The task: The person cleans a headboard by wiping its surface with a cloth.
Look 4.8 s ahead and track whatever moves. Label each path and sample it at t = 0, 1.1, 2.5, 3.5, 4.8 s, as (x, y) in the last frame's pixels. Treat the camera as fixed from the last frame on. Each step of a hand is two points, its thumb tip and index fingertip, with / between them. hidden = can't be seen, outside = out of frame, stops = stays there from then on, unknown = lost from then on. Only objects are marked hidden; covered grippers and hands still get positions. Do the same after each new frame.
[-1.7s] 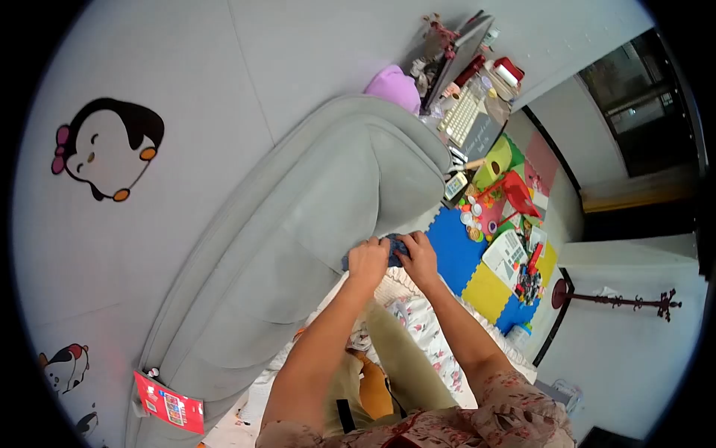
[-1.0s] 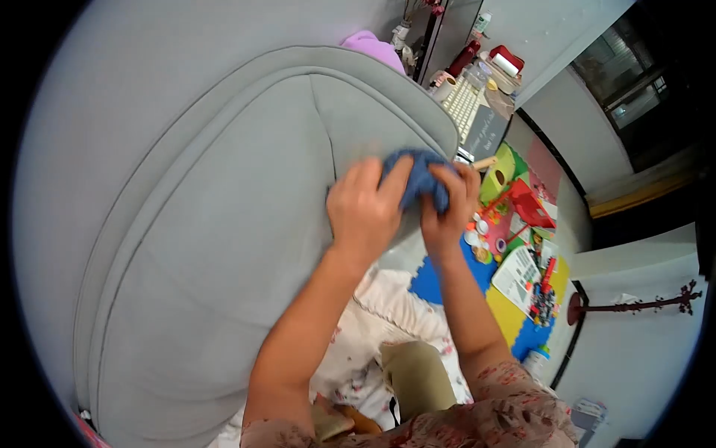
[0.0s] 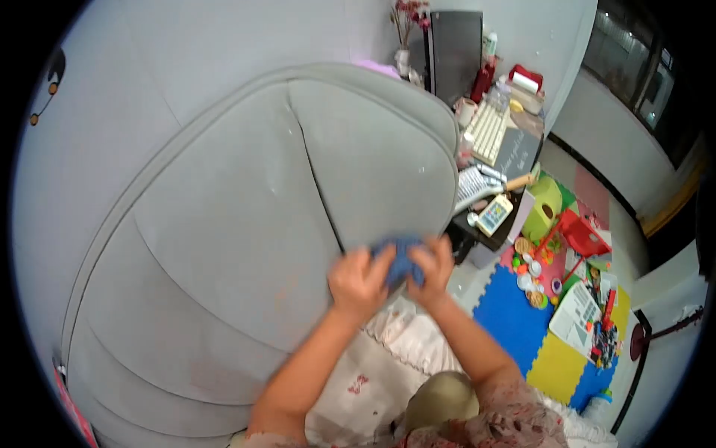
blue cleaning cloth: (398, 258) (330, 89) (341, 182) (371, 158) (416, 263)
left hand: (377, 272)/(389, 246) (309, 96)/(315, 59) (320, 215)/(302, 165) (353, 192)/(340, 150) (399, 291)/(406, 279)
right hand: (406, 265)/(411, 251) (346, 90)/(340, 71) (355, 168)/(328, 149) (392, 153)/(380, 121) (425, 280)/(425, 276)

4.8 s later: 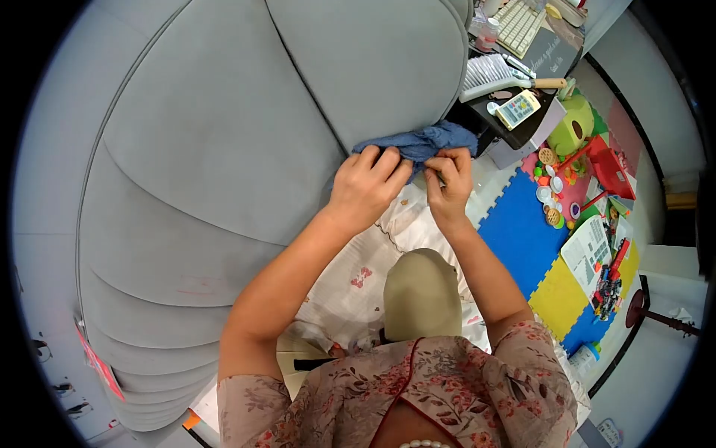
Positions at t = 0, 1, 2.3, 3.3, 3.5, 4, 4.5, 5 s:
blue cleaning cloth: (417, 143) (437, 185) outside (213, 180) (182, 159) (162, 299) (144, 317) (106, 135)
left hand: (395, 175)/(404, 161) (406, 187)/(400, 173) (197, 3)/outside (187, 209)/(185, 185) (154, 178)/(146, 151) (157, 309)/(143, 293) (140, 326)/(129, 312) (86, 145)/(85, 136)
right hand: (429, 166)/(428, 160) (470, 182)/(470, 144) outside (231, 187)/(232, 159) (200, 124)/(204, 115) (187, 287)/(161, 279) (157, 308)/(146, 309) (97, 112)/(108, 98)

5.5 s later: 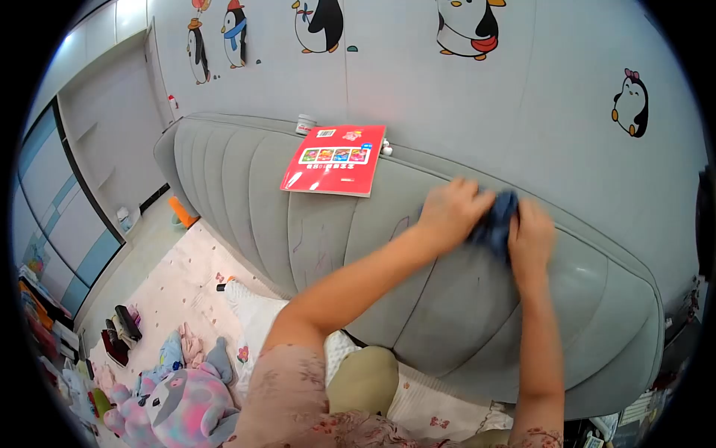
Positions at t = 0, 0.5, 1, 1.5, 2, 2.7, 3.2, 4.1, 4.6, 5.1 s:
blue cleaning cloth: (497, 223) (476, 265) (467, 277) (465, 269) (477, 187) (517, 279) (503, 189) (527, 344) (538, 334) (565, 300)
left hand: (476, 210)/(489, 195) (454, 262)/(470, 251) (442, 283)/(453, 274) (440, 276)/(462, 251) (453, 195)/(469, 177) (493, 271)/(516, 260) (488, 191)/(496, 174) (511, 336)/(528, 329) (517, 327)/(537, 321) (545, 288)/(563, 281)
right hand: (508, 215)/(515, 210) (492, 262)/(495, 261) (473, 294)/(477, 294) (478, 276)/(486, 254) (493, 188)/(497, 185) (530, 283)/(534, 280) (519, 194)/(526, 196) (540, 347)/(546, 344) (545, 343)/(552, 339) (574, 307)/(583, 305)

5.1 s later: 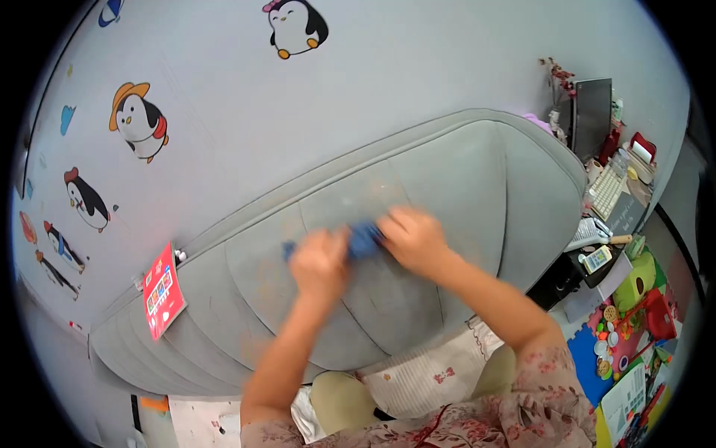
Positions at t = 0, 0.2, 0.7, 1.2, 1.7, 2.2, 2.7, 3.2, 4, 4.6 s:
blue cleaning cloth: (362, 241) (406, 256) (438, 256) (459, 250) (475, 211) (487, 179) (481, 235) (434, 291) (230, 247) (277, 305)
left hand: (336, 249)/(343, 231) (378, 264)/(387, 247) (415, 254)/(424, 238) (436, 246)/(449, 231) (458, 216)/(469, 200) (468, 181)/(477, 166) (458, 246)/(473, 215) (417, 300)/(420, 283) (224, 255)/(213, 237) (272, 315)/(262, 301)
right hand: (380, 237)/(384, 228) (418, 240)/(422, 233) (449, 239)/(456, 234) (473, 241)/(478, 237) (488, 214)/(489, 207) (501, 182)/(501, 174) (496, 228)/(492, 212) (440, 282)/(438, 268) (236, 250)/(229, 231) (288, 309)/(275, 294)

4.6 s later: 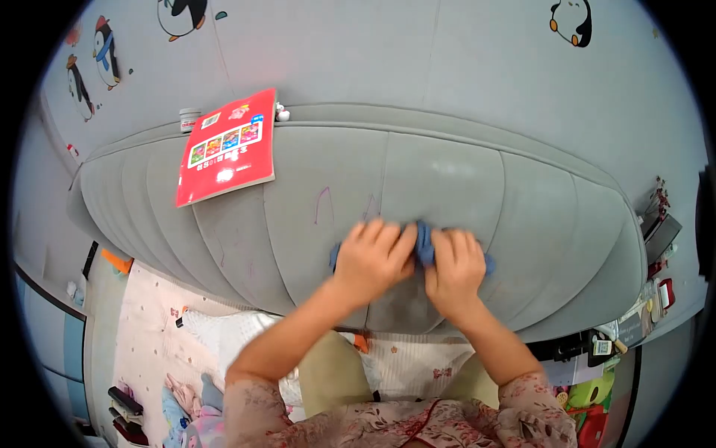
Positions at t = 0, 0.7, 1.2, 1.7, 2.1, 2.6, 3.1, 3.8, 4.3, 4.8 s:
blue cleaning cloth: (423, 245) (413, 241) (403, 255) (427, 197) (362, 124) (347, 267) (338, 225) (354, 249) (374, 299) (394, 334)
left hand: (403, 252)/(409, 232) (397, 249)/(397, 229) (382, 261)/(387, 241) (410, 203)/(409, 184) (347, 124)/(339, 109) (333, 272)/(331, 252) (323, 241)/(320, 223) (343, 262)/(334, 249) (174, 198)/(171, 192) (182, 159)/(189, 159)
right hand: (430, 256)/(431, 233) (430, 249)/(427, 232) (411, 271)/(414, 254) (429, 209)/(443, 196) (371, 134)/(383, 115) (359, 284)/(356, 268) (357, 244)/(360, 235) (365, 263)/(365, 247) (409, 295)/(421, 277) (422, 336)/(431, 320)

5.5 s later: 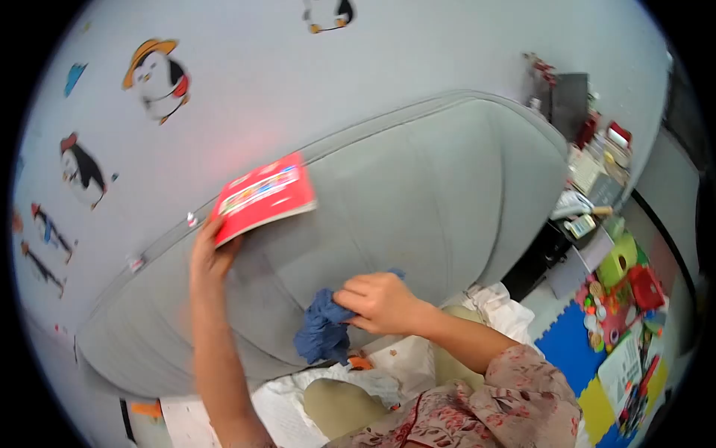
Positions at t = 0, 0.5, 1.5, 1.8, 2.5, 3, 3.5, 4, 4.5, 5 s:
blue cleaning cloth: (327, 324) (289, 322) (209, 241) (217, 268) (234, 293) (236, 301) (225, 284) (206, 236) (207, 218) (186, 300)
red children's book: (264, 198) (309, 174) stops
left hand: (221, 213)/(224, 201) (259, 233)/(250, 226) (199, 241)/(198, 228) (203, 263)/(200, 256) (224, 301)/(221, 292) (226, 306)/(224, 296) (216, 289)/(212, 279) (199, 235)/(192, 228) (196, 216)/(189, 211) (172, 293)/(167, 282)
right hand: (350, 320)/(346, 302) (308, 312)/(299, 294) (214, 240)/(211, 231) (222, 266)/(219, 255) (253, 300)/(246, 296) (248, 302)/(245, 298) (235, 284)/(229, 278) (209, 229)/(211, 222) (212, 206)/(212, 196) (191, 289)/(182, 281)

